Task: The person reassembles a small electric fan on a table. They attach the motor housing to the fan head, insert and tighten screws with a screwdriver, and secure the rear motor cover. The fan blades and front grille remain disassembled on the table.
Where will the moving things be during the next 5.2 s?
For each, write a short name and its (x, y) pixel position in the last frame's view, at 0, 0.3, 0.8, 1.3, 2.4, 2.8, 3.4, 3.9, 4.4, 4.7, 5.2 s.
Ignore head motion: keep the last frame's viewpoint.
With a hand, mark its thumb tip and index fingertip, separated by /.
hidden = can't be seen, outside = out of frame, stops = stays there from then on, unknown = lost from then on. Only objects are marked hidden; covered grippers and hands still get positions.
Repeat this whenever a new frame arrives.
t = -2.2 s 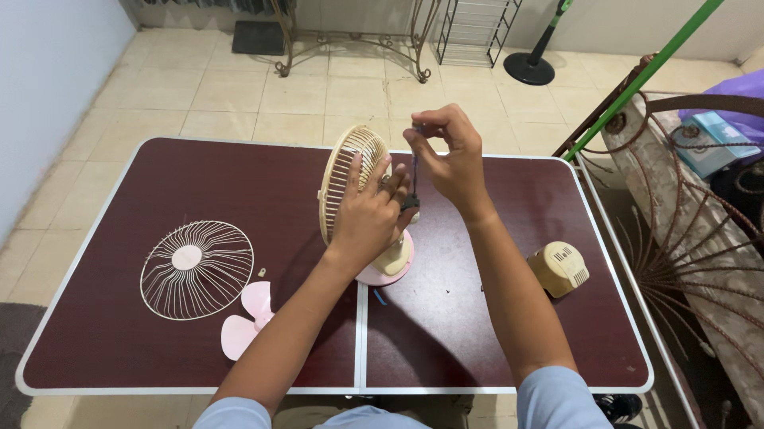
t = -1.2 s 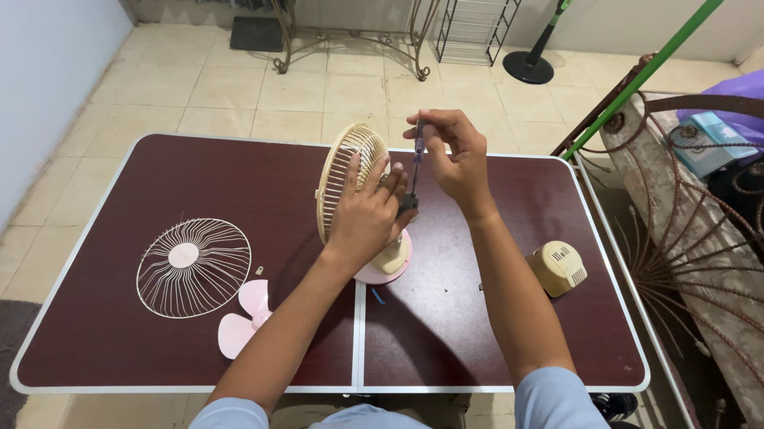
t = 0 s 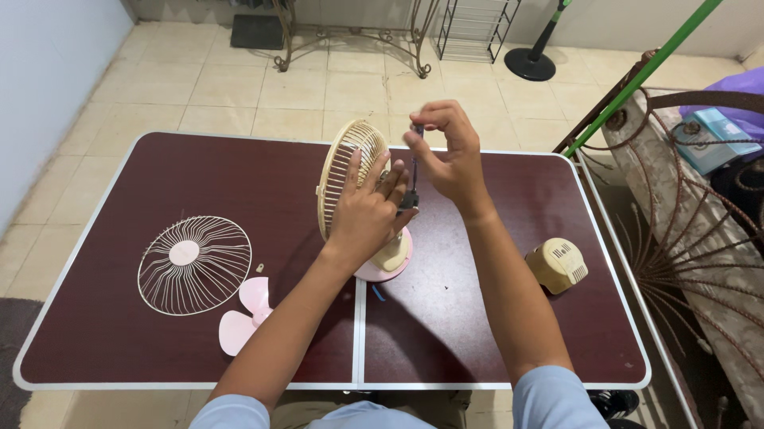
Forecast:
right hand: (408, 134)/(415, 121) (418, 128)/(411, 118) (416, 128)/(412, 117) (424, 130)/(420, 119) (413, 137)/(416, 129) (417, 135)/(421, 115) (415, 137)/(422, 122) (418, 135)/(416, 121) (417, 136)/(411, 123) (409, 138)/(407, 125) (408, 141)/(410, 127)

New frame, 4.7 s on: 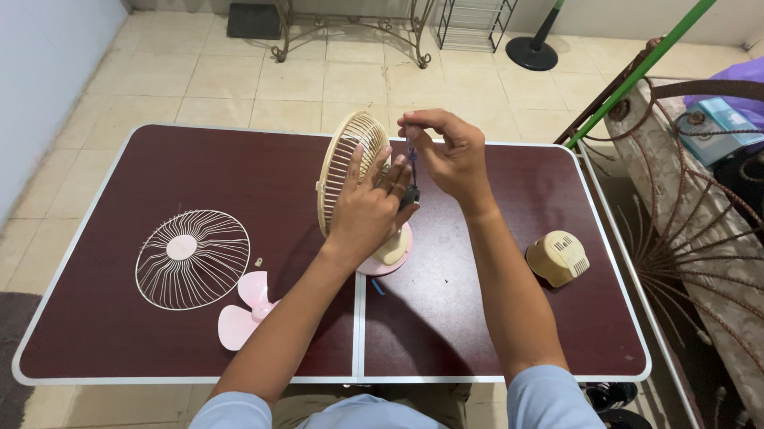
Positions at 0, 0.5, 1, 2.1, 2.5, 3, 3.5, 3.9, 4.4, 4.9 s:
blue-handled screwdriver: (412, 153) (412, 154) (411, 156) (456, 129) (460, 169) (459, 209) (456, 230) (452, 235) (454, 240) (457, 242)
left hand: (418, 206)/(407, 168) (416, 207)/(405, 169) (417, 207)/(406, 171) (456, 234)/(456, 187) (452, 239)/(464, 201) (440, 251)/(453, 218) (439, 268)/(446, 236) (435, 278)/(441, 246) (428, 285)/(431, 251) (428, 286)/(430, 252)
right hand: (408, 130)/(406, 117) (407, 133)/(409, 119) (404, 137)/(406, 124) (470, 160)/(481, 159) (464, 197)/(471, 196) (463, 231)/(470, 235) (458, 250)/(463, 254) (457, 256)/(463, 260) (456, 259)/(464, 261) (455, 262)/(464, 261)

